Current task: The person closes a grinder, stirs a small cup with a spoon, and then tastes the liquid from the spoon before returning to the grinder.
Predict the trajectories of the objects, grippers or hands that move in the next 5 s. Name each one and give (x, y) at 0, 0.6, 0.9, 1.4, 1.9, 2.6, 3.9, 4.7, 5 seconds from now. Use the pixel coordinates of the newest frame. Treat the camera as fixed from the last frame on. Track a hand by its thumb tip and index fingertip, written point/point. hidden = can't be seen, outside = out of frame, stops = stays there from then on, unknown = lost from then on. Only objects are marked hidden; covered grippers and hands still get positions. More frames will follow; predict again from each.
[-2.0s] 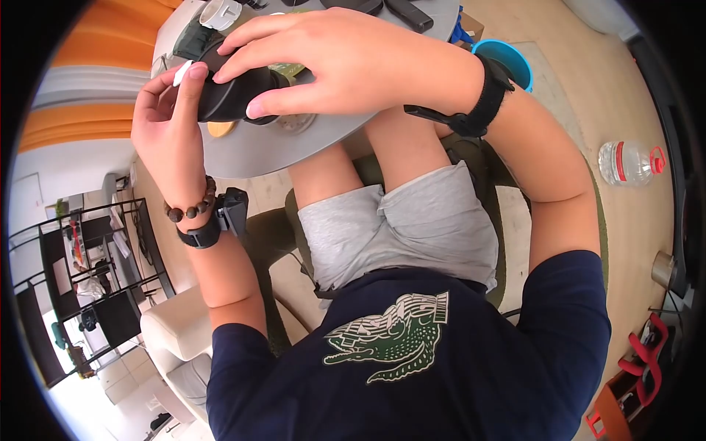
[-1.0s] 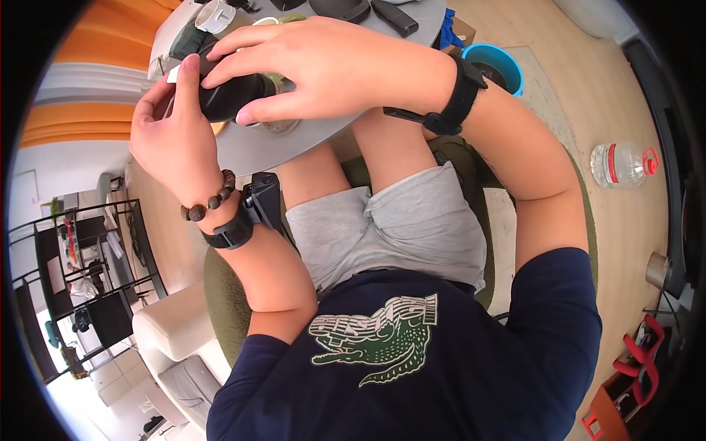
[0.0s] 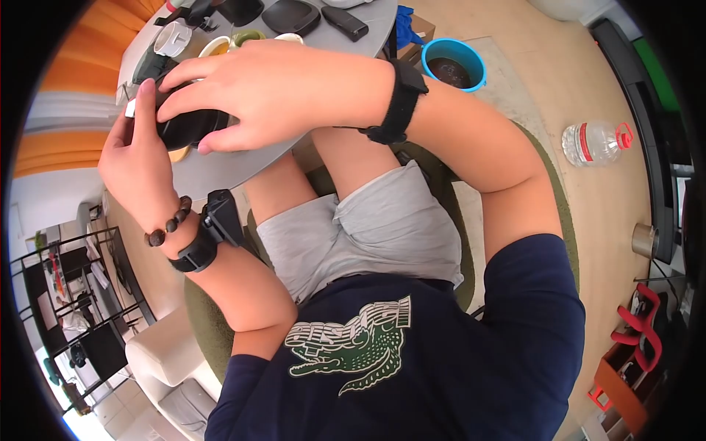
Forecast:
left hand: (150, 81)/(145, 98) (150, 84)/(140, 112) (148, 86)/(146, 107) (144, 87)/(147, 102) (137, 95)/(139, 89) (140, 111)/(137, 93) (140, 118)/(145, 90) (158, 118)/(148, 92) (167, 118)/(146, 89)
right hand: (209, 143)/(173, 117) (210, 143)/(174, 116) (210, 144)/(175, 117) (207, 146)/(165, 120) (202, 148)/(155, 123) (197, 156)/(147, 130) outside outside/(275, 14) (211, 64)/(253, 56)

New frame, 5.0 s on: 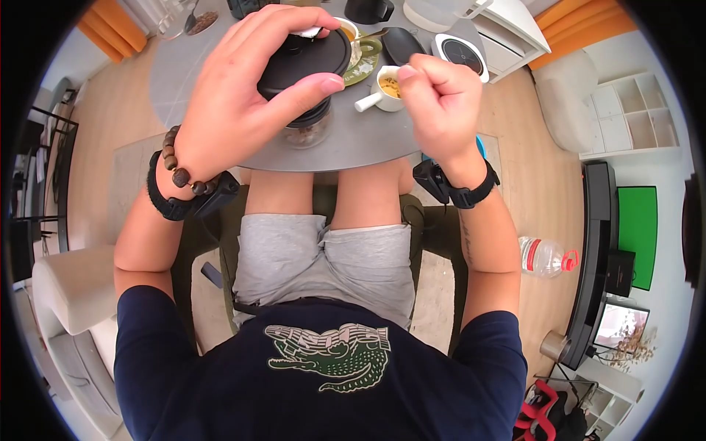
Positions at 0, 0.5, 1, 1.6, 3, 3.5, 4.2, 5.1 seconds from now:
left hand: (320, 73)/(327, 23) (315, 74)/(321, 20) (321, 84)/(323, 23) (332, 99)/(318, 34) (324, 96)/(316, 34) (325, 95)/(314, 37) (328, 97)/(337, 25) (324, 99)/(322, 41)
right hand: (399, 70)/(433, 100) (332, 117)/(320, 50) (323, 123)/(316, 48) (323, 128)/(317, 53) (322, 134)/(321, 55) stops

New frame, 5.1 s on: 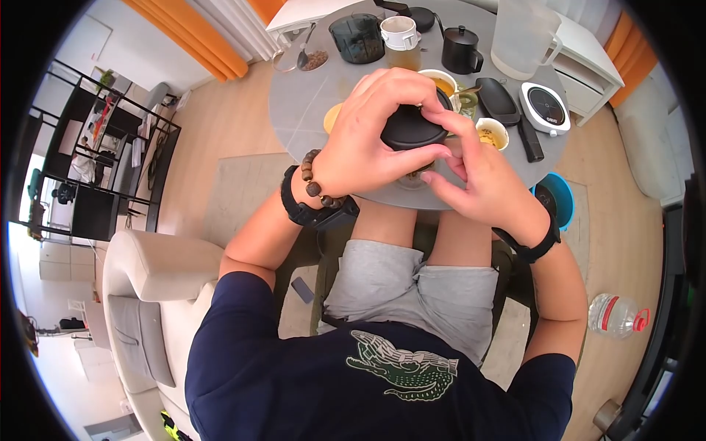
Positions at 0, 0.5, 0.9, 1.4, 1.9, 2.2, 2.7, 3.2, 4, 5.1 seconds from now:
left hand: (436, 149)/(435, 104) (435, 152)/(420, 111) (439, 141)/(437, 89) (395, 78)/(394, 43) (373, 66)/(372, 46) (360, 69)/(370, 70) (395, 94)/(393, 75) (400, 102)/(404, 81) stops
right hand: (432, 178)/(430, 113) (433, 177)/(430, 113) (435, 178)/(431, 113) (438, 182)/(430, 114) (441, 182)/(430, 113) (443, 180)/(432, 111) (454, 157)/(458, 91) (448, 162)/(447, 107) (449, 161)/(449, 101) (448, 162)/(438, 101)

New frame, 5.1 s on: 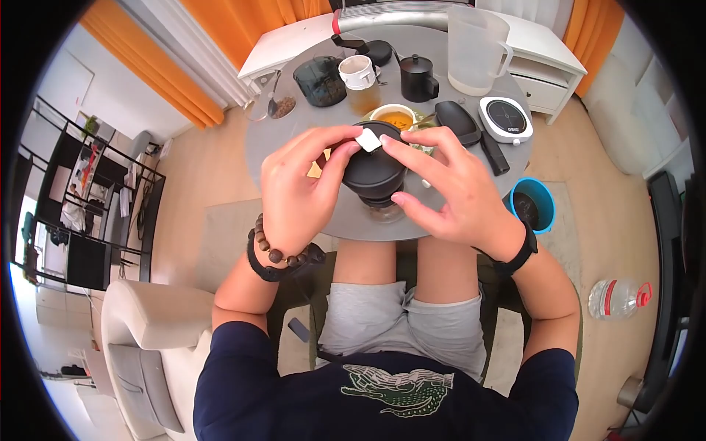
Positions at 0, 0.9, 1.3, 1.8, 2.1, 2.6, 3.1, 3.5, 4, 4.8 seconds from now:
left hand: (350, 145)/(354, 130) (359, 163)/(366, 117) (369, 155)/(344, 135) (366, 155)/(349, 141) (364, 152)/(349, 143) (371, 154)/(351, 140) (364, 152)/(352, 139) (370, 152)/(355, 138) (374, 156)/(356, 135) (367, 153)/(358, 135)
right hand: (405, 198)/(384, 144) (404, 197)/(374, 156) (404, 195)/(381, 157) (393, 197)/(377, 160) (395, 193)/(378, 160) (394, 194)/(379, 164) (392, 191)/(377, 162) (391, 192)/(379, 163) (386, 206)/(376, 161) (385, 204)/(377, 158)

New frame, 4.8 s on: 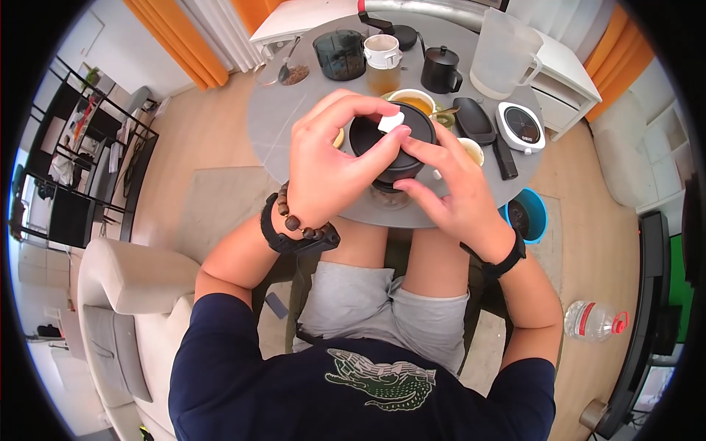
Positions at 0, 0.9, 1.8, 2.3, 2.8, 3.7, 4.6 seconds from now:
left hand: (395, 132)/(389, 111) (394, 131)/(386, 106) (403, 134)/(406, 109) (396, 136)/(404, 112) (389, 136)/(395, 110) (376, 138)/(397, 110) (390, 140)/(385, 111)

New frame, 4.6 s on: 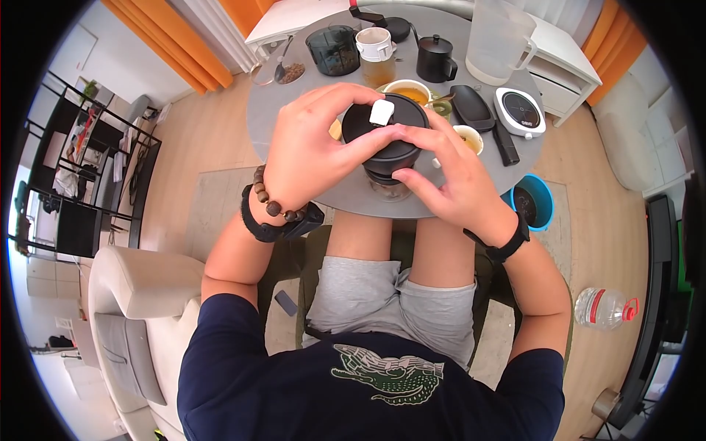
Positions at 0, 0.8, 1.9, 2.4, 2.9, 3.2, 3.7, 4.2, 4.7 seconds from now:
left hand: (383, 129)/(376, 101) (388, 182)/(382, 73) (387, 183)/(357, 57) (390, 184)/(363, 65) (391, 186)/(369, 66) stops
right hand: (400, 176)/(399, 132) (408, 157)/(395, 119) (382, 118)/(366, 105) (380, 123)/(369, 110) (382, 121)/(372, 109) (383, 120)/(371, 109) (378, 123)/(361, 104) (378, 123)/(368, 114) (377, 125)/(369, 112)

